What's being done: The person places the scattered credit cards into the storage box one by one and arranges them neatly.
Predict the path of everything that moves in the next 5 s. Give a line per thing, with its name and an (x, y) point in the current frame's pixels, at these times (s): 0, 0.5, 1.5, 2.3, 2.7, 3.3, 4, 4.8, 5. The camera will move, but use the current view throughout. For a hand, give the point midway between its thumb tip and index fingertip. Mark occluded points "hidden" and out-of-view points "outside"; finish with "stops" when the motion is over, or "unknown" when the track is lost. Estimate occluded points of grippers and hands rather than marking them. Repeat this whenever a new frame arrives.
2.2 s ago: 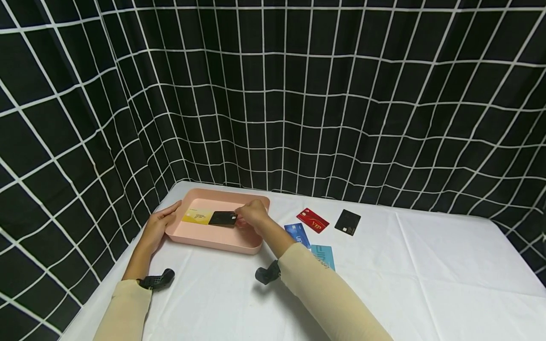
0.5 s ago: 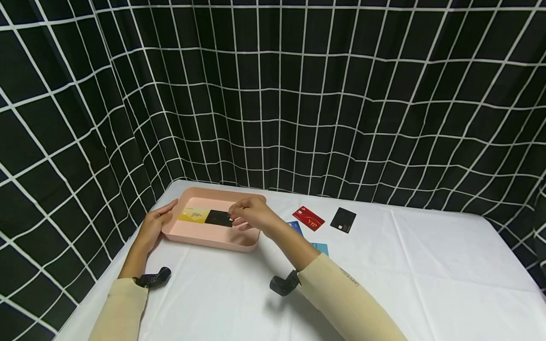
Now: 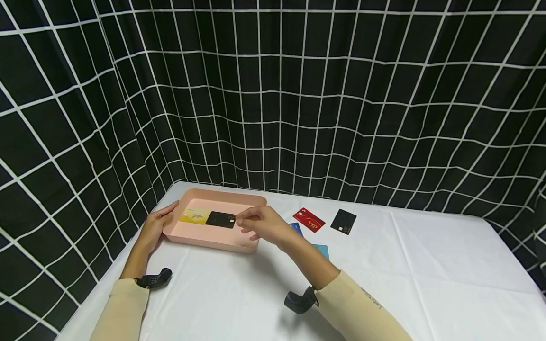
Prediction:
light blue VIP card: (322, 251) (322, 251) (322, 251) (322, 251) (318, 260) (319, 260) (329, 263) (332, 276) (332, 274)
right hand: (253, 216) (268, 223) (301, 237) (321, 242) (321, 250) (324, 252) (328, 252) (335, 253) (335, 252)

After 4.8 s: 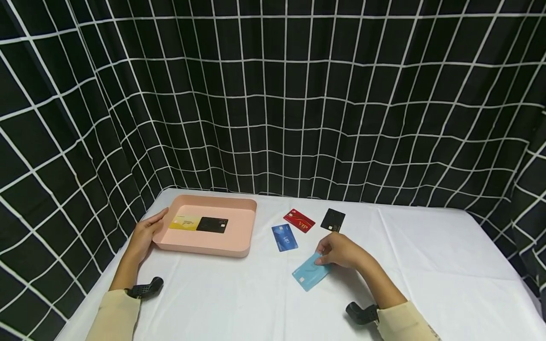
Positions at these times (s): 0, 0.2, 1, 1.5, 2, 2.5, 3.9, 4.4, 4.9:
light blue VIP card: (311, 272) (310, 269) (299, 263) (289, 254) (277, 247) (268, 244) (252, 242) (245, 236) (241, 234)
right hand: (324, 252) (325, 250) (316, 248) (310, 240) (301, 234) (291, 230) (277, 229) (271, 224) (266, 221)

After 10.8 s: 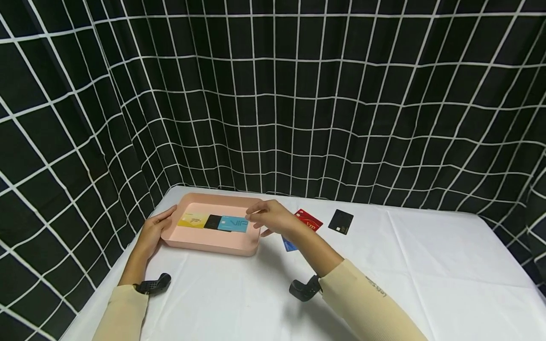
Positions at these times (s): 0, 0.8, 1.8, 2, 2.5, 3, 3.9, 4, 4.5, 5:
dark blue VIP card: (289, 244) (289, 244) (289, 244) (289, 244) (295, 235) stops
right hand: (261, 211) (282, 217) (304, 228) (305, 230) (305, 234) (304, 236) (304, 238) (304, 239) (306, 238) (309, 238)

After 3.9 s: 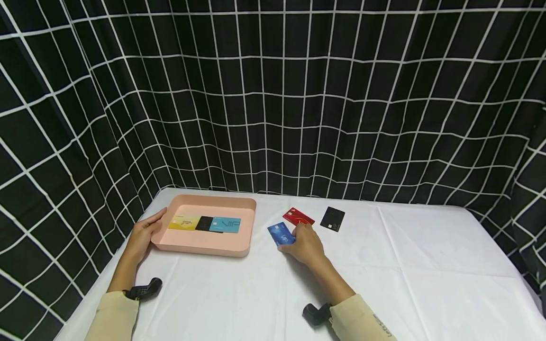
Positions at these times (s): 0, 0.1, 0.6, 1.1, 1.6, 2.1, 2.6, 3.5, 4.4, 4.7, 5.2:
dark blue VIP card: (282, 235) (281, 235) (280, 236) (282, 237) (286, 236) (287, 236) (286, 233) (284, 227) (275, 227) (265, 232) (251, 237)
right hand: (297, 236) (297, 237) (298, 236) (301, 236) (306, 234) (308, 231) (306, 227) (304, 221) (296, 221) (289, 224) (276, 229)

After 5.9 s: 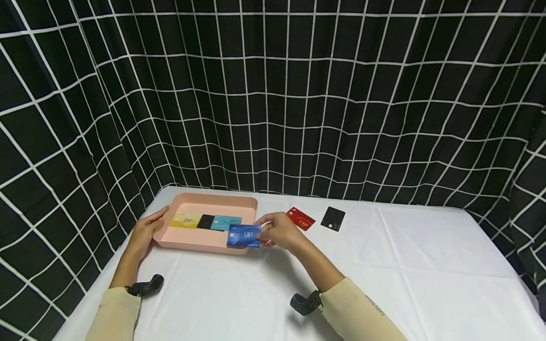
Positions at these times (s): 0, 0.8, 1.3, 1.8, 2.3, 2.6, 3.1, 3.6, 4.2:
dark blue VIP card: (244, 236) (229, 233) (223, 233) (221, 232) (215, 232) (213, 232) (203, 233) (200, 234) (193, 236)
right hand: (269, 226) (254, 223) (249, 223) (246, 222) (241, 222) (237, 222) (230, 223) (227, 225) (225, 224)

